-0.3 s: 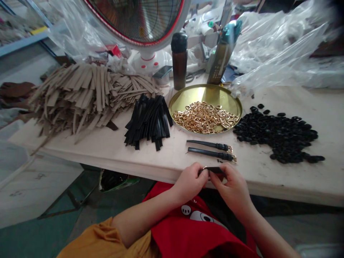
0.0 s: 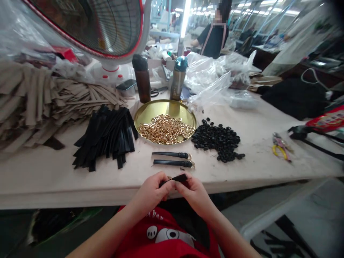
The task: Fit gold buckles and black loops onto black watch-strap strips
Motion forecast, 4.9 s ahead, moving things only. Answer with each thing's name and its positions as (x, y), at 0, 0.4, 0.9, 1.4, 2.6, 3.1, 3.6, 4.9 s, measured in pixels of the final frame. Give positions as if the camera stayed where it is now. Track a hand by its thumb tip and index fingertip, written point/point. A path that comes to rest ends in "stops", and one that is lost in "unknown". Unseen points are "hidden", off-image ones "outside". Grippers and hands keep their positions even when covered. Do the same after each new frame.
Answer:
black strap with gold buckle: (176, 179) (176, 171) (175, 172) (177, 171) (176, 178) (177, 186) (172, 196) (176, 202)
small black loop: hidden hidden (216, 149) (184, 170) (181, 176) (175, 186) hidden hidden
left hand: (174, 181)/(168, 187) (178, 175)/(178, 179) (177, 173)/(176, 177) (175, 179)/(177, 184) (176, 183)/(178, 179) (170, 187)/(168, 181) (170, 194)/(169, 191) (171, 206)/(172, 204)
right hand: (174, 182)/(175, 185) (214, 154)/(213, 154) (214, 148)/(216, 151) (186, 170)/(184, 175) (182, 173)/(180, 172) (178, 179)/(174, 180) (171, 195)/(171, 197) (174, 201)/(176, 202)

